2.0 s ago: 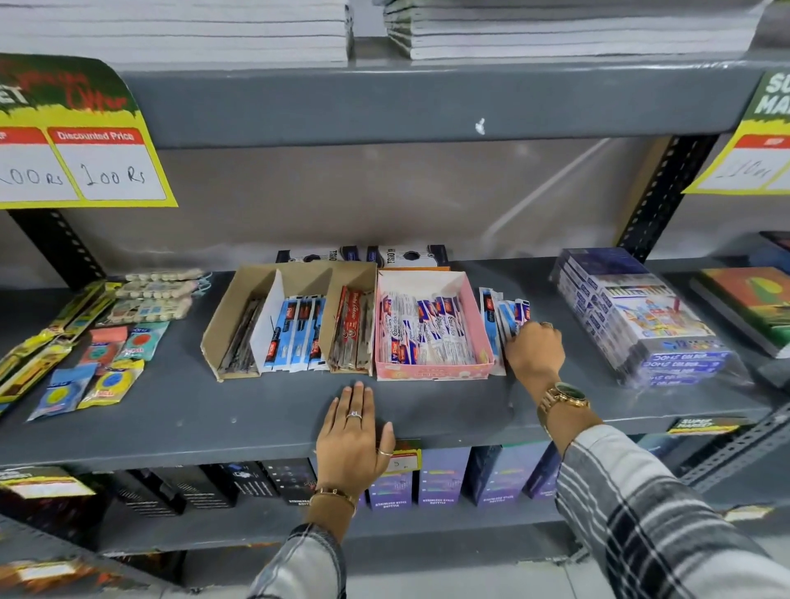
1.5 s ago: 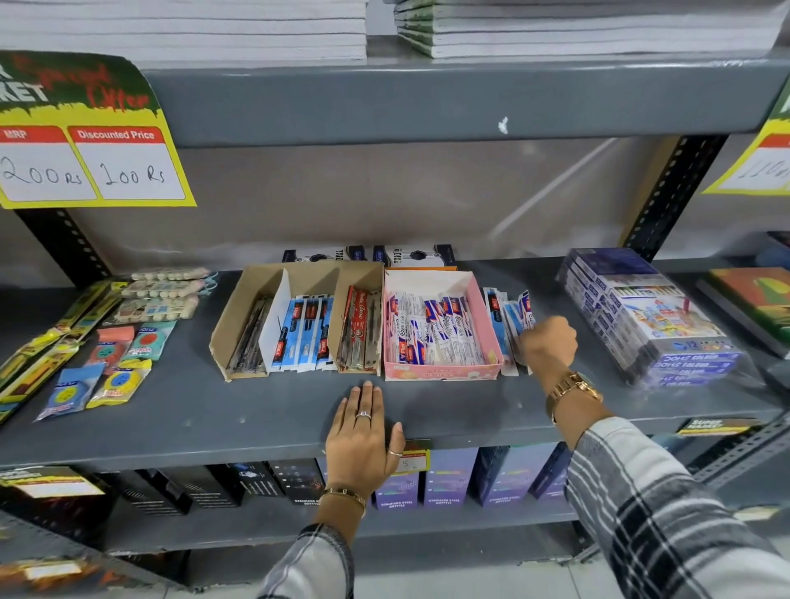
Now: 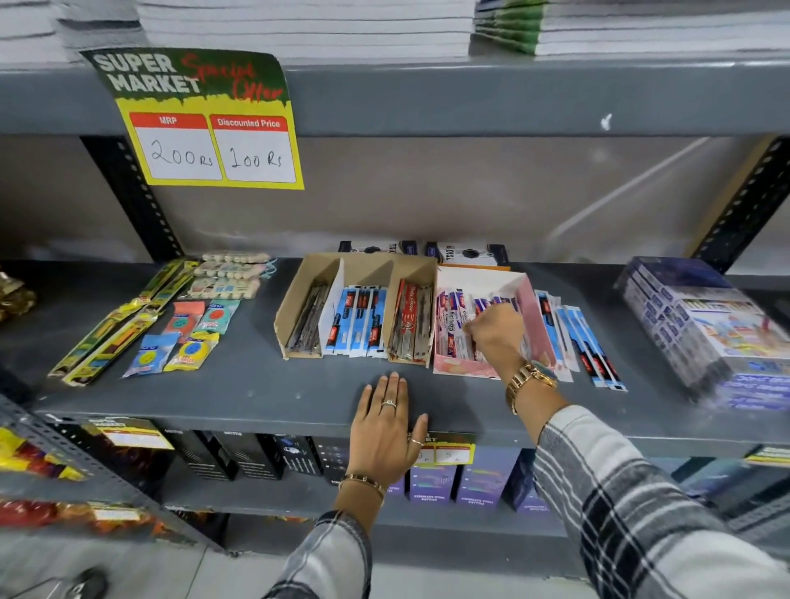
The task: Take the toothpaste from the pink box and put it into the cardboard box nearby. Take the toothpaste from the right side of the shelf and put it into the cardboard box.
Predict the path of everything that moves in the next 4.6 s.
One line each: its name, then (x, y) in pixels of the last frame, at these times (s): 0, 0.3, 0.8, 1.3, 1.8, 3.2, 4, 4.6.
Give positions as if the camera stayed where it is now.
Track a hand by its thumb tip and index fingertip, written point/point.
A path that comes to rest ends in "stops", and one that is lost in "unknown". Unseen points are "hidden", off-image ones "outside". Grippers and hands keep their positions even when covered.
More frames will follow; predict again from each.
white and purple slim packet: (563, 333) (563, 333) (563, 333) (564, 325) (577, 310) (471, 321) hidden hidden
left hand: (422, 415)/(399, 377) (443, 430)/(422, 401) (476, 409)/(448, 413) (475, 401)/(450, 409) (476, 407)/(449, 412) (428, 414)/(404, 373) (444, 414)/(422, 376) (504, 408)/(473, 408)
right hand: (468, 323)/(476, 327) (534, 305)/(528, 307) (565, 344)/(584, 348) (558, 345)/(575, 345) (588, 331)/(592, 336) (471, 324)/(487, 328) (499, 306)/(499, 308) (579, 341)/(593, 343)

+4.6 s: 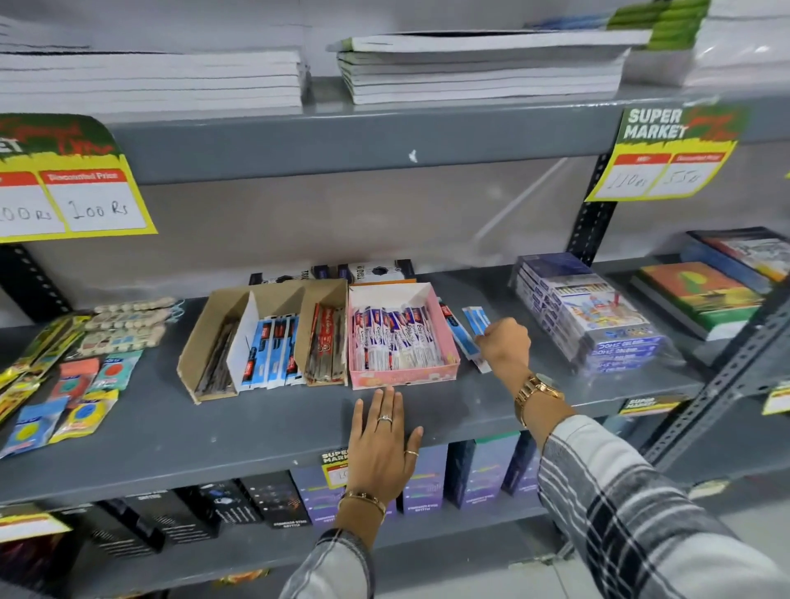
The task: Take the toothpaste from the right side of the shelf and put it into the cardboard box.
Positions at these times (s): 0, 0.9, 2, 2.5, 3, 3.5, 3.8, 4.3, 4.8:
blue slim packet: (458, 332) (459, 315) (386, 285) (285, 312) (250, 341) (255, 347) (259, 341) hidden hidden
left hand: (413, 410)/(392, 417) (412, 412)/(392, 424) (342, 437)/(320, 442) (245, 439)/(229, 446) (234, 459)/(213, 441) (234, 457)/(214, 429) (230, 459)/(215, 438) (312, 443)/(289, 418) (399, 442)/(378, 418)
right hand: (478, 338)/(491, 337) (477, 340)/(490, 340) (440, 292)/(433, 290) (316, 321)/(317, 322) (267, 339)/(270, 341) (270, 361)/(274, 356) (265, 357)/(258, 358) (356, 307)/(351, 298) (496, 335)/(500, 334)

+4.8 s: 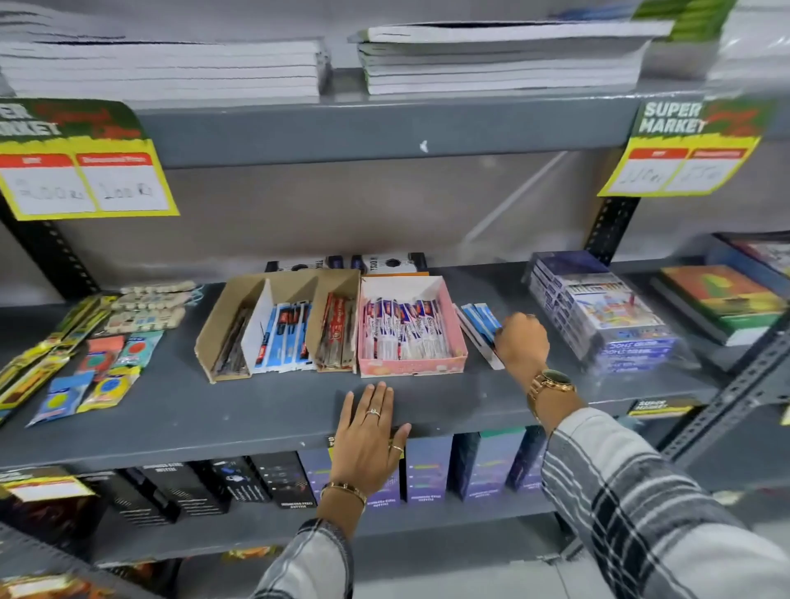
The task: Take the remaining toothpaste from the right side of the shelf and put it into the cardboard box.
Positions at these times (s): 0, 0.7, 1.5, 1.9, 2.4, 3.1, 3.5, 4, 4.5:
blue slim packet: (489, 317) (489, 317) (490, 316) (485, 300) (450, 285) (338, 281) (296, 292) (254, 326) (259, 326)
left hand: (405, 430)/(385, 406) (408, 417)/(383, 408) (413, 411)/(385, 402) (408, 419)/(389, 381) (389, 424)/(361, 412) (272, 445)/(259, 407) (245, 444)/(233, 414) (246, 443)/(219, 409) (231, 433)/(224, 435)
right hand: (507, 330)/(511, 330) (503, 344)/(507, 332) (501, 344)/(501, 335) (503, 329)/(502, 318) (461, 304)/(472, 300) (364, 305)/(367, 289) (325, 312)/(328, 301) (282, 309)/(287, 308) (285, 329)/(289, 327)

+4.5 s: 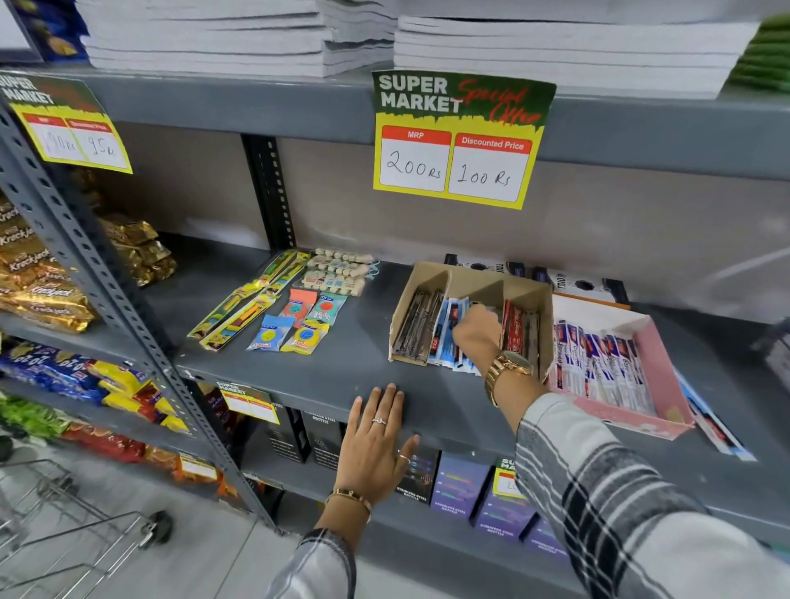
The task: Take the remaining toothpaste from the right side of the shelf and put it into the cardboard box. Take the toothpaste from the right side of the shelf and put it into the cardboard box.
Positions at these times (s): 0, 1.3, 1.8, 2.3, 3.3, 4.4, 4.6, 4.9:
blue slim packet: (713, 417) (713, 417) (713, 417) (713, 385) (721, 377) (599, 296) (539, 311) (489, 319)
left hand: (414, 420)/(393, 415) (569, 469)/(532, 417) (608, 478)/(560, 440) (606, 478)/(561, 435) (603, 471)/(575, 412) (525, 453)/(482, 437) (480, 439)/(445, 419) (429, 437)/(408, 392)
right hand: (466, 328)/(467, 327) (676, 359)/(675, 345) (710, 401)/(727, 402) (716, 410)/(723, 403) (711, 397)/(724, 394) (598, 324)/(599, 308) (535, 325)/(536, 312) (489, 319)/(495, 317)

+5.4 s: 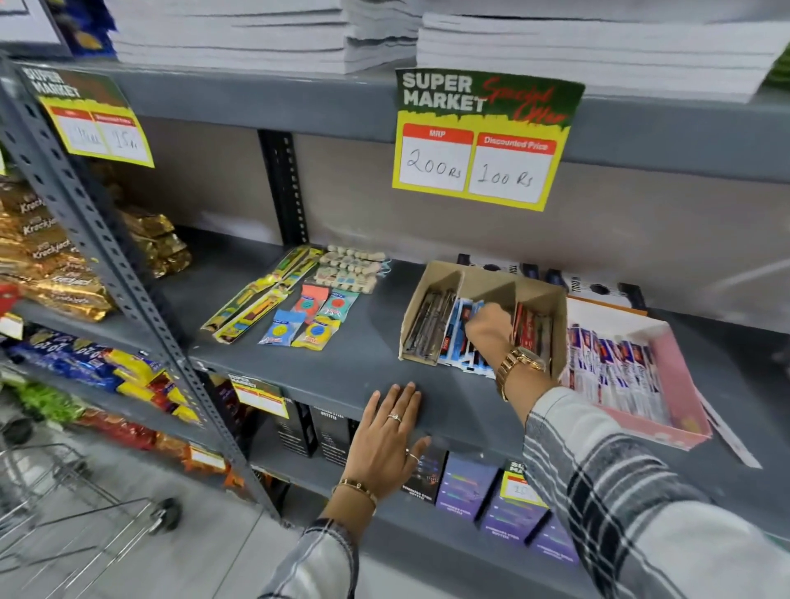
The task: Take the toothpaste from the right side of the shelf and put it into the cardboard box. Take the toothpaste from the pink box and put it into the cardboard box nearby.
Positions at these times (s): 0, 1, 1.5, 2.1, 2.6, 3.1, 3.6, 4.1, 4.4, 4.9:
white and purple slim packet: (728, 431) (728, 431) (728, 431) (728, 431) (734, 402) (755, 358) (734, 351) (685, 339) (705, 320) (657, 335)
left hand: (426, 436)/(410, 404) (435, 432)/(416, 385) (527, 468)/(508, 413) (622, 487)/(600, 426) (624, 488)/(601, 425) (616, 490)/(597, 428) (567, 487)/(552, 426) (557, 481)/(539, 421) stops
right hand: (476, 322)/(482, 321) (492, 320)/(484, 305) (617, 357)/(615, 342) (745, 425)/(752, 419) (744, 423)/(749, 418) (774, 394)/(754, 382) (758, 385)/(736, 365) (679, 363)/(688, 361) (675, 353)/(664, 366) (659, 360)/(661, 360)

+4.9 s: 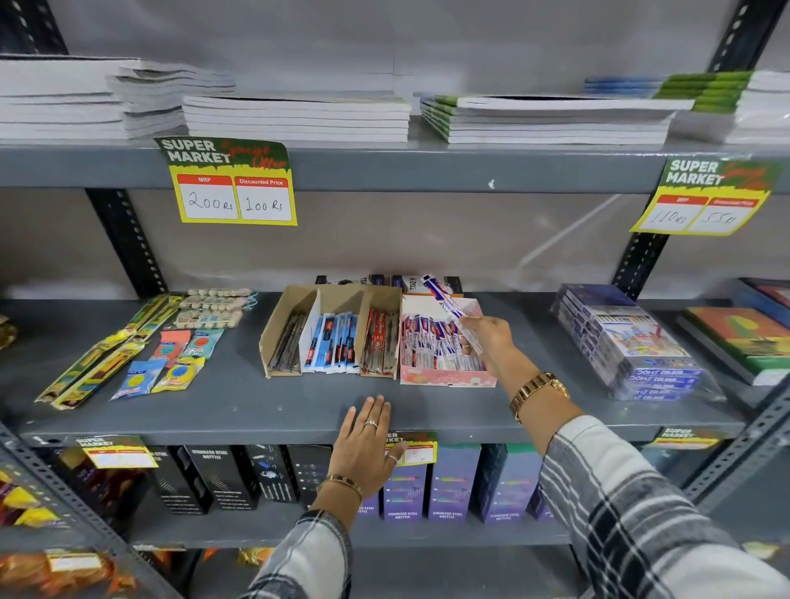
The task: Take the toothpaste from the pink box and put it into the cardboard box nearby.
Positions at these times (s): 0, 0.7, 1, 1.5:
white and purple slim packet: (449, 305) (444, 336) (435, 340) (435, 341)
right hand: (459, 324)/(463, 324) (434, 345)/(449, 336) (424, 350)/(439, 347) (429, 346)/(446, 341)

